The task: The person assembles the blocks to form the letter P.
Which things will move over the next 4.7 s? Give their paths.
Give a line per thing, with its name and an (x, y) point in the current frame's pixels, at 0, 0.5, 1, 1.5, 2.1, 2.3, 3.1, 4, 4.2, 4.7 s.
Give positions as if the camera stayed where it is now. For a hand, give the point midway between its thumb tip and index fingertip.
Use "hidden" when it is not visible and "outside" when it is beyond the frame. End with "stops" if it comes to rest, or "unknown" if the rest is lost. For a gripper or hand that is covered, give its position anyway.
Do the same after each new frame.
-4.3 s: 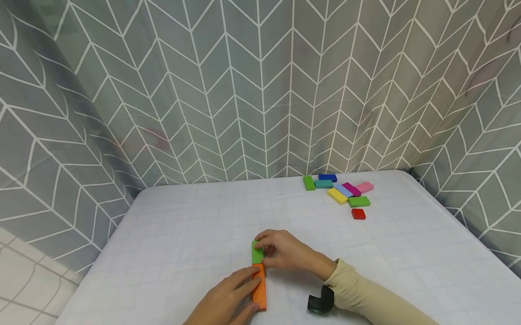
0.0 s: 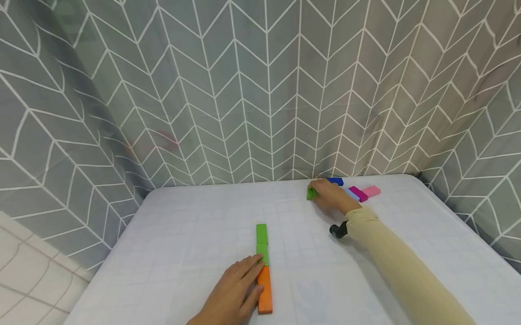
green block: (312, 193) (275, 203) (260, 212) (261, 216) stops
yellow block: (344, 199) (344, 199) (344, 199) (344, 199) (344, 199) (344, 199) (342, 201) (280, 195) (270, 198) (260, 202)
right hand: (310, 197) (275, 206) (258, 214) (257, 217) (265, 217) (281, 211) (341, 201) (278, 199) (268, 202) (256, 205)

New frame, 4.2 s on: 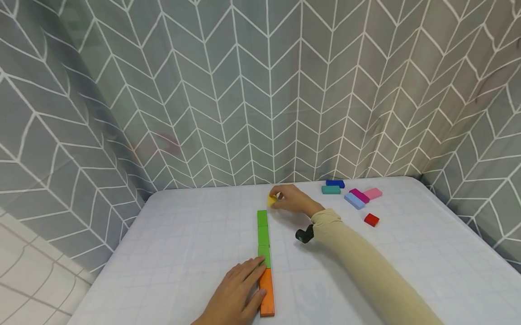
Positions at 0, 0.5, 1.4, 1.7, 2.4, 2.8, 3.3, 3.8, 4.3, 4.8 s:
yellow block: (272, 200) (262, 204) stops
light blue block: (354, 200) (354, 200) (354, 200) (342, 202) (325, 203) (282, 196) (272, 197) stops
teal block: (331, 190) (331, 190) (331, 190) (331, 190) (331, 190) (331, 190) (331, 190) (324, 189) (324, 195) (295, 188)
right hand: (270, 204) (258, 207) (291, 209) (335, 200) (329, 205) (287, 197) (277, 198) (321, 189) (324, 197) (294, 191)

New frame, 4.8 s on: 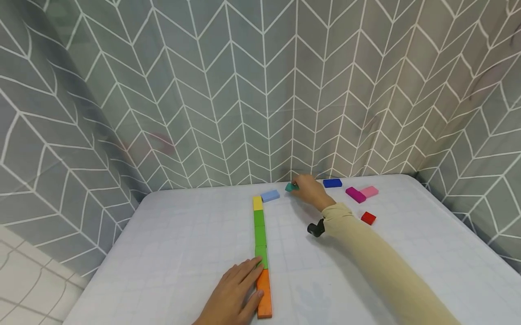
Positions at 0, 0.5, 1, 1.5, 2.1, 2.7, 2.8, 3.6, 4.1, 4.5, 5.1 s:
dark blue block: (332, 182) (332, 182) (333, 186) (316, 195) (296, 207) stops
magenta block: (356, 194) (356, 194) (356, 194) (356, 194) (356, 194) (356, 194) (356, 194) (357, 203) (357, 208) (353, 207) (349, 212)
right hand: (291, 191) (284, 190) (332, 186) (314, 197) (296, 208) (295, 209) (296, 210) (333, 196) (357, 212) (352, 210) (348, 213)

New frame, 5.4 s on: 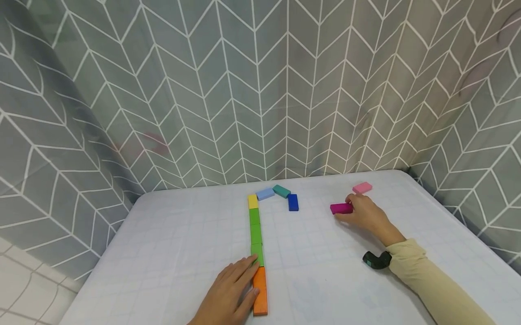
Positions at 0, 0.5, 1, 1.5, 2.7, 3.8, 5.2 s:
magenta block: (341, 209) (335, 206) (302, 217) (293, 219) stops
pink block: (362, 188) (362, 188) (362, 188) (362, 188) (362, 188) (335, 205) (279, 234)
right hand: (341, 212) (333, 208) (301, 221) (291, 223) (326, 203) (335, 207) (278, 237)

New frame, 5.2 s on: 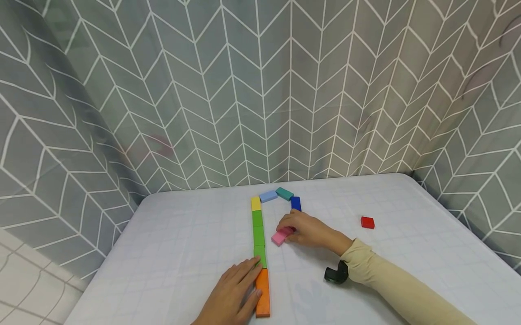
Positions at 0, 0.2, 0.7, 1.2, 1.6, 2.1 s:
small red block: (367, 222) (367, 222) (367, 222) (367, 221) (322, 234) hidden
right hand: (281, 239) (282, 239) (290, 234) (362, 224) (317, 238) unknown

